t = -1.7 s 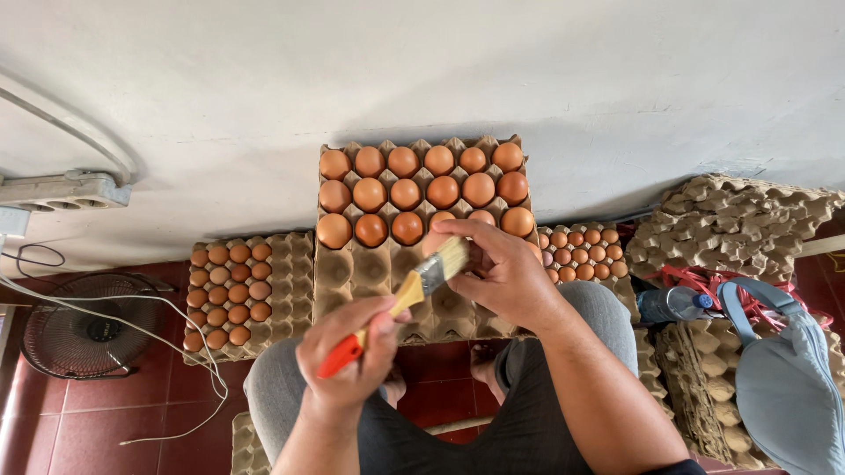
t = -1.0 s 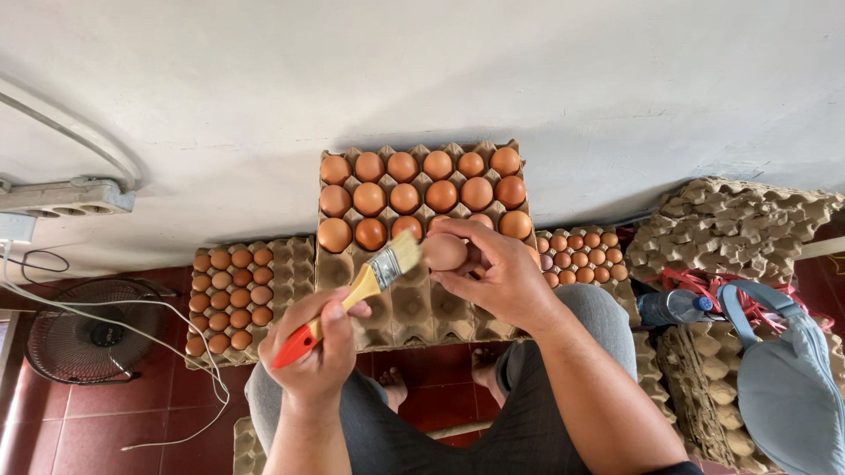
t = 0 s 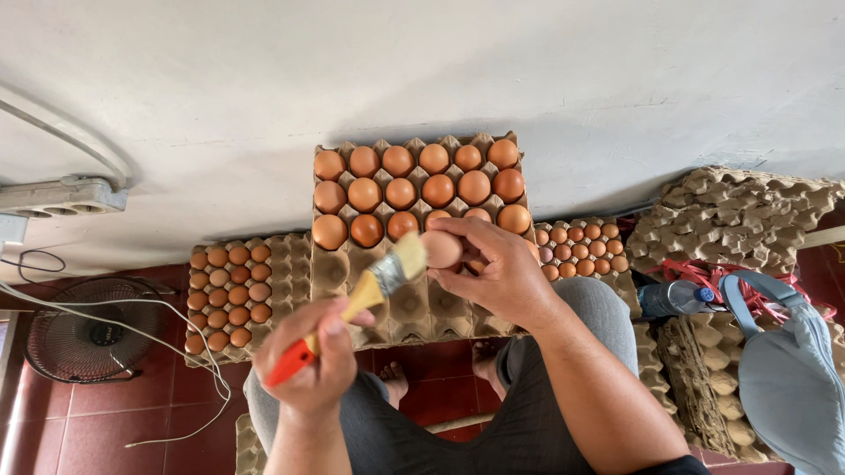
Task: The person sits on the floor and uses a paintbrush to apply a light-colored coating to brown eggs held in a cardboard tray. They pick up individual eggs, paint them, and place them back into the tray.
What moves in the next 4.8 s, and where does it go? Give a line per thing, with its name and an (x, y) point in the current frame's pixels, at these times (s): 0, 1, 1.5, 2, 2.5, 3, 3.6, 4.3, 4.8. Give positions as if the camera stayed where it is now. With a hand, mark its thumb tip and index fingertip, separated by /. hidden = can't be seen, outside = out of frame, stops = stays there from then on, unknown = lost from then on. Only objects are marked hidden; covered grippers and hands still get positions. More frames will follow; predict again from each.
paintbrush with red-tipped handle: (359, 297) (391, 293) (352, 280) (346, 272) (361, 268) (364, 270) (333, 262) (378, 279) (375, 274)
left hand: (336, 320)/(341, 301) (370, 320)/(373, 296) (325, 294)/(336, 282) (302, 278)/(324, 274) (318, 271)/(343, 269) (324, 271)/(347, 271) (295, 265)/(318, 264) (342, 281)/(360, 277) (337, 277)/(357, 271)
right hand: (433, 275)/(432, 223) (448, 273)/(430, 220) (437, 273)/(440, 224) (437, 270)/(439, 223) (433, 271)/(449, 216) (433, 269)/(442, 221) (437, 273)/(446, 221) (441, 275)/(437, 235) (434, 277)/(432, 231)

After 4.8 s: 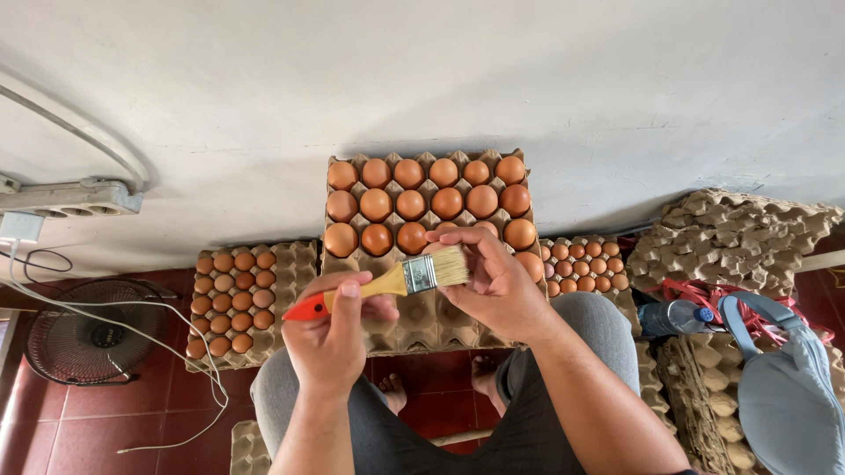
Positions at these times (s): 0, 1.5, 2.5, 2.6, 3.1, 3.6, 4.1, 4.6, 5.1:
paintbrush with red-tipped handle: (385, 282) (353, 272) (348, 272) (362, 273) (328, 264) (246, 237) (255, 237) (267, 234) (256, 233)
pale brown egg: (446, 257) (450, 258) (447, 262) (448, 265) (448, 251) (405, 272) stops
left hand: (350, 284)/(368, 279) (322, 275)/(344, 274) (299, 266)/(327, 269) (321, 266)/(344, 271) (293, 258)/(311, 261) (220, 247)/(238, 242) (231, 243)/(247, 239) (241, 245)/(255, 239) (238, 253)/(243, 253)
right hand: (442, 287)/(442, 243) (446, 282)/(443, 230) (442, 289)/(445, 243) (440, 291)/(445, 239) (442, 279)/(443, 226) (406, 297)/(397, 256) (412, 295)/(410, 260) (406, 298)/(409, 264) (601, 263)/(605, 242)

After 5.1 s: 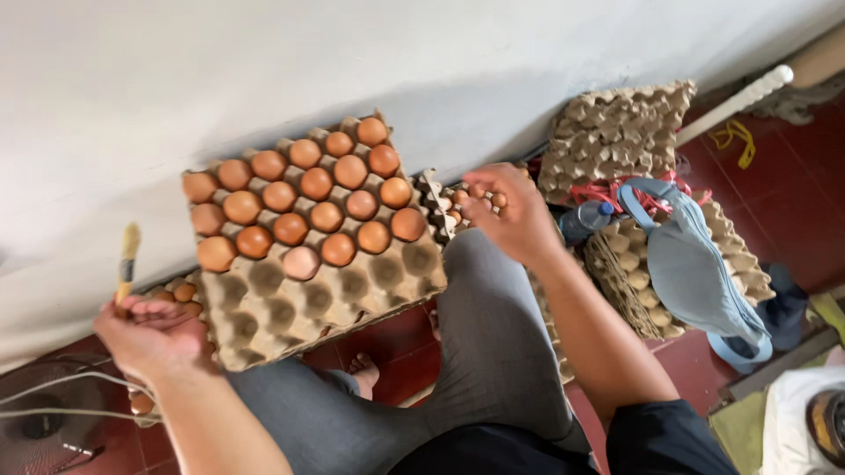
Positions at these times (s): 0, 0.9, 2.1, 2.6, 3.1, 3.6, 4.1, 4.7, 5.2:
paintbrush with red-tipped handle: (125, 277) (141, 271) (142, 260) (144, 270) (174, 318) (225, 326) (213, 321) (241, 330) (217, 319)
brown egg: hidden (478, 226) (473, 224) (513, 180) (369, 238) (311, 273) (312, 273) (307, 272) (312, 265)
left hand: (114, 303)/(117, 302) (133, 279)/(139, 286) (124, 274)/(127, 275) (119, 286)/(136, 282) (112, 344)/(147, 326) (187, 338)/(209, 329) (188, 335)/(201, 324) (201, 343)/(222, 331) (198, 337)/(208, 324)
right hand: (465, 200)/(463, 180) (473, 235)/(480, 221) (469, 230)/(484, 210) (510, 183)/(523, 162) (371, 273)/(364, 215) (317, 295)/(300, 255) (316, 293)/(300, 258) (317, 296)/(292, 261) (318, 290)/(300, 246)

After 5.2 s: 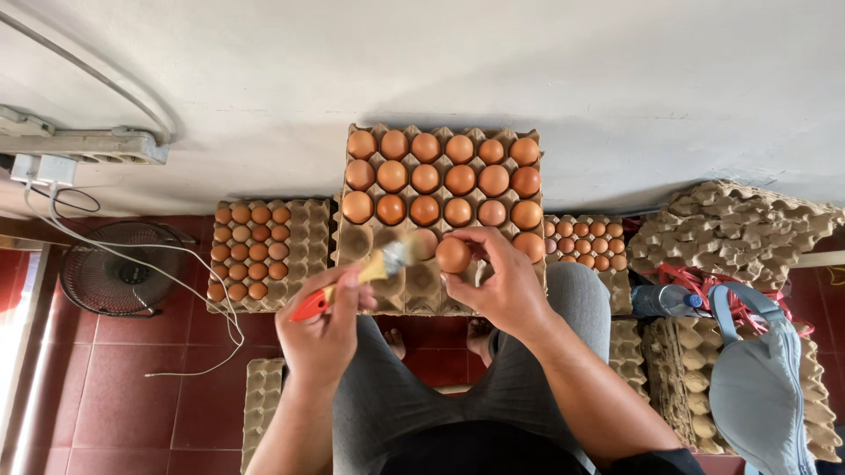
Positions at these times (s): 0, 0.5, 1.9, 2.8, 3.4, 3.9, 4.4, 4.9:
paintbrush with red-tipped handle: (368, 269) (428, 308) (380, 269) (377, 260) (359, 233) (368, 261) (362, 264) (383, 292)
brown egg: (453, 255) (458, 249) (460, 252) (457, 252) (455, 248) (455, 242) (452, 244) (455, 237)
left hand: (351, 278)/(359, 270) (432, 331)/(427, 312) (366, 275)/(377, 269) (346, 248)/(361, 252) (331, 219)/(349, 226) (335, 251)/(356, 256) (342, 280)/(349, 265) (355, 322)/(361, 297)
right hand: (446, 277)/(452, 235) (460, 272)/(451, 230) (453, 271)/(447, 227) (456, 265)/(449, 237) (454, 271)/(461, 226) (454, 262)/(463, 224) (460, 252)/(453, 221) (466, 247)/(457, 231)

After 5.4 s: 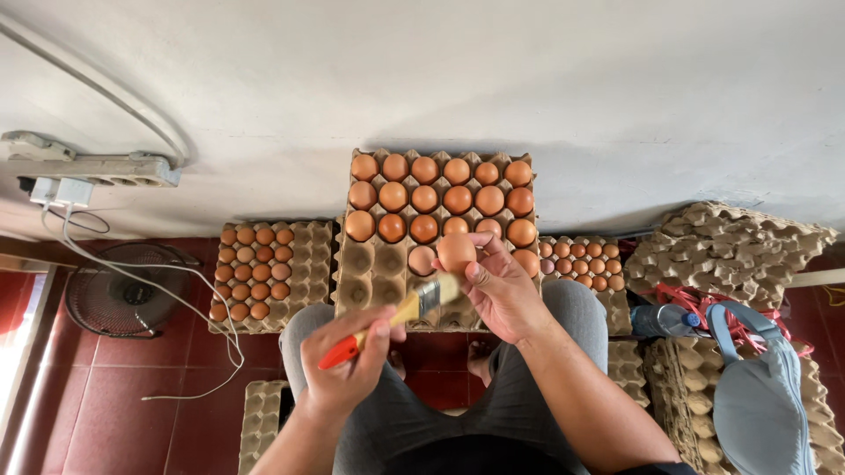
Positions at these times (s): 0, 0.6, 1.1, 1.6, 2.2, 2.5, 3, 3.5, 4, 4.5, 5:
paintbrush with red-tipped handle: (401, 314) (389, 292) (383, 282) (369, 266) (405, 280) (377, 263) (379, 269) (354, 258) (364, 255) (371, 267) (272, 229)
brown egg: (457, 252) (456, 252) (457, 252) (453, 257) (448, 252) (456, 258) (458, 259) (455, 254) (454, 261) (449, 266) (428, 260)
left hand: (386, 328)/(390, 309) (376, 314)/(378, 293) (364, 296)/(367, 279) (355, 273)/(363, 268) (394, 282)/(399, 273) (357, 260)/(368, 258) (352, 265)/(369, 264) (324, 251)/(339, 252) (340, 246)/(355, 249) (340, 256)/(360, 262) (248, 238)/(262, 230)
right hand: (471, 268)/(465, 239) (472, 260)/(454, 242) (451, 274)/(454, 231) (446, 279)/(454, 228) (453, 274)/(447, 234) (446, 279)/(452, 236) (452, 279)/(452, 237) (452, 277)/(451, 231) (447, 286)/(455, 227) (446, 288)/(444, 234) (427, 283)/(424, 242)

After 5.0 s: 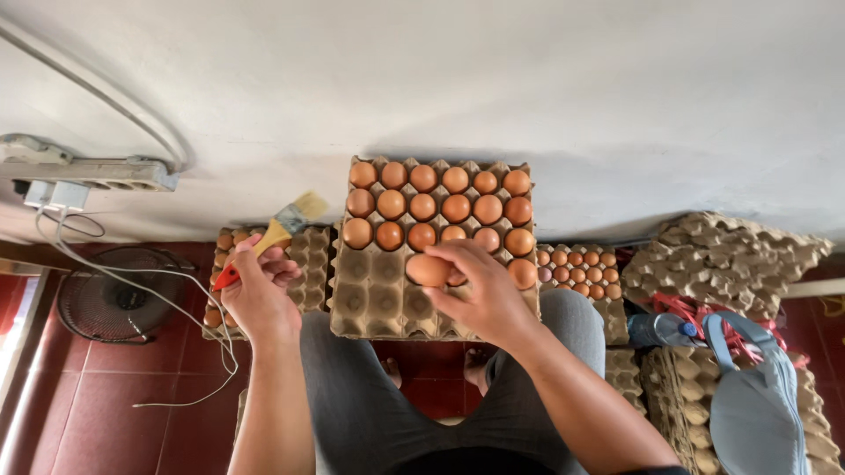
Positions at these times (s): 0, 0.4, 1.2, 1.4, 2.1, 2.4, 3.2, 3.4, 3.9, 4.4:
paintbrush with red-tipped handle: (271, 237) (279, 247) (286, 244) (284, 241) (292, 235) (278, 237) (287, 233) (285, 235) (285, 237) (271, 247)
brown egg: (428, 269) (384, 259) stops
brown egg: hidden hidden hidden hidden (563, 287) (563, 287) (563, 287) (563, 286) (585, 282) (633, 253)
left hand: (247, 246)/(260, 238) (259, 256)/(270, 250) (263, 252)/(272, 248) (264, 249)/(270, 245) (269, 245)/(281, 241) (254, 247)/(266, 244) (266, 238)/(276, 238) (261, 239)/(274, 238) (260, 240)/(274, 239) (249, 252)/(259, 250)
right hand: (426, 293)/(424, 251) (387, 279)/(384, 245) (385, 284)/(387, 255) (397, 285)/(397, 240) (572, 332)/(570, 331) (558, 300)/(566, 303) (556, 288)/(585, 284) (556, 285)/(584, 282) (577, 283)/(591, 292) (623, 260)/(641, 241)

